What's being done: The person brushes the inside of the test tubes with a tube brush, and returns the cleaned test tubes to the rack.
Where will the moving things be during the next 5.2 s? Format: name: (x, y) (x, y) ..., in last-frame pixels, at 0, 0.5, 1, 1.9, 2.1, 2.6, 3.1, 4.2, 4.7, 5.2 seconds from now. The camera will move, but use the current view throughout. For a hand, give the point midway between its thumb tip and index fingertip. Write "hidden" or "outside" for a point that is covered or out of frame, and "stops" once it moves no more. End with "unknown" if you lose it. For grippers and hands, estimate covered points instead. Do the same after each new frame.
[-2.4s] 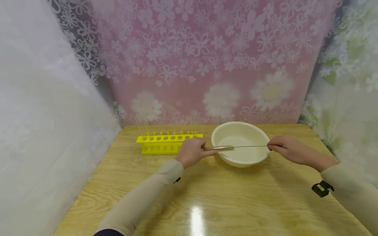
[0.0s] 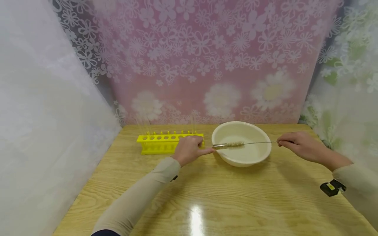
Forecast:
wire test tube brush: (246, 144) (216, 149) (229, 148) (273, 142) (272, 144) (271, 144) (270, 145) stops
clear glass test tube: (201, 147) (211, 148) (205, 148) (200, 146) (202, 144) (208, 142) (209, 141) (185, 129) (174, 121) (182, 120)
left hand: (209, 150) (220, 153) (214, 153) (210, 147) (213, 145) (217, 142) (218, 142) (196, 126) (186, 118) (192, 119)
right hand: (280, 142) (247, 153) (263, 149) (308, 143) (308, 143) (307, 142) (306, 142) (303, 144) stops

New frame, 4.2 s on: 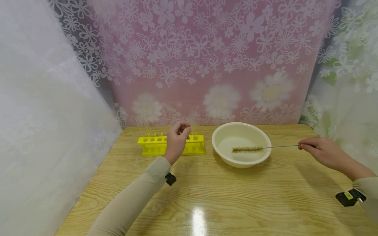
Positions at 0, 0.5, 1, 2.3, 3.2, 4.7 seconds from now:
wire test tube brush: (267, 147) (266, 148) (267, 148) (257, 146) (252, 147) (257, 145)
clear glass test tube: (184, 130) (173, 122) (182, 121) (183, 134) stops
left hand: (195, 127) (185, 119) (191, 120) (191, 132) (166, 135) (155, 132)
right hand: (302, 145) (300, 145) (301, 145) (284, 143) (279, 144) (287, 143)

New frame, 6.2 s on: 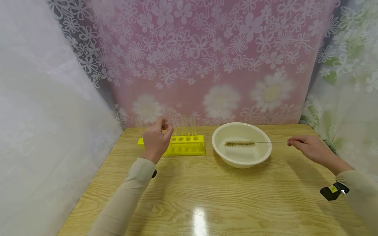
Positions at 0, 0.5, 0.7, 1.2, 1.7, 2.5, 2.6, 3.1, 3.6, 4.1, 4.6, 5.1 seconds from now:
wire test tube brush: (259, 142) (260, 142) (260, 141) (264, 139) (264, 138) (261, 140) (261, 140) (261, 143) (248, 147) (230, 148) (220, 148) (218, 148)
clear glass test tube: (164, 125) (188, 130) (196, 132) (203, 141) (204, 144) (202, 145) (203, 145) (203, 146) (211, 148) stops
left hand: (174, 123) (198, 125) (207, 129) (216, 141) (215, 145) (215, 145) (216, 145) (216, 146) (223, 151) (226, 152) (230, 150) (228, 151)
right hand: (291, 141) (293, 139) (294, 139) (298, 138) (299, 136) (296, 138) (296, 138) (296, 141) (282, 142) (262, 144) (251, 148) (252, 149)

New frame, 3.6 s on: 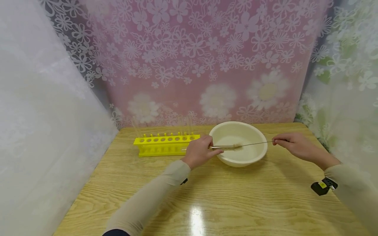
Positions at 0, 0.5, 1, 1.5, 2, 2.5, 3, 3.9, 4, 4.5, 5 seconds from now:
wire test tube brush: (244, 146) (227, 147) (216, 147) stops
right hand: (277, 140) (258, 143) (247, 147) (248, 148) (244, 149) (247, 150) (246, 147) (248, 151) stops

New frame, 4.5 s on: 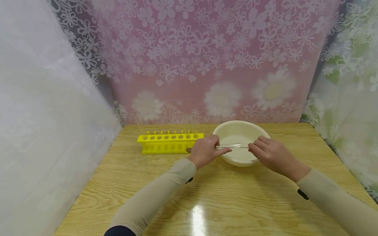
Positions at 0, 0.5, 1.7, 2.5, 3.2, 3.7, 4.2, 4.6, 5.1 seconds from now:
wire test tube brush: (219, 148) (219, 149) (220, 148) (244, 148) (250, 145) (220, 149) (227, 147) (248, 144) (245, 144)
clear glass test tube: (213, 147) (214, 148) (215, 148) (211, 149) (207, 148) (215, 149) (212, 148) (204, 147) (206, 147)
left hand: (227, 150) (227, 151) (229, 152) (225, 152) (220, 150) (227, 152) (224, 152) (217, 149) (220, 150)
right hand: (253, 149) (253, 150) (255, 151) (277, 151) (286, 145) (254, 150) (261, 149) (283, 144) (279, 143)

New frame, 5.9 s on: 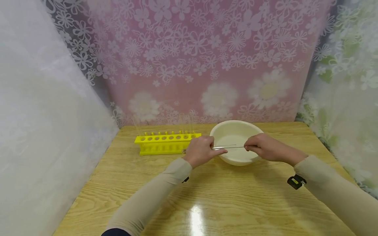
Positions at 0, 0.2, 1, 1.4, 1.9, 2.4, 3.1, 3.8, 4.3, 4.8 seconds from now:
wire test tube brush: (216, 149) (218, 149) (246, 143) (243, 143) (220, 147) (215, 148) (240, 142) (236, 142) (215, 148) (226, 146)
clear glass test tube: (210, 148) (212, 149) (203, 148) (203, 148) (211, 147) (210, 148) (203, 148) (202, 147) (211, 147) (210, 146)
left hand: (223, 152) (224, 152) (214, 151) (215, 150) (224, 150) (223, 151) (215, 150) (215, 149) (223, 150) (221, 150)
right hand: (248, 149) (251, 150) (279, 142) (277, 140) (253, 145) (247, 149) (273, 139) (268, 139) (244, 148) (260, 145)

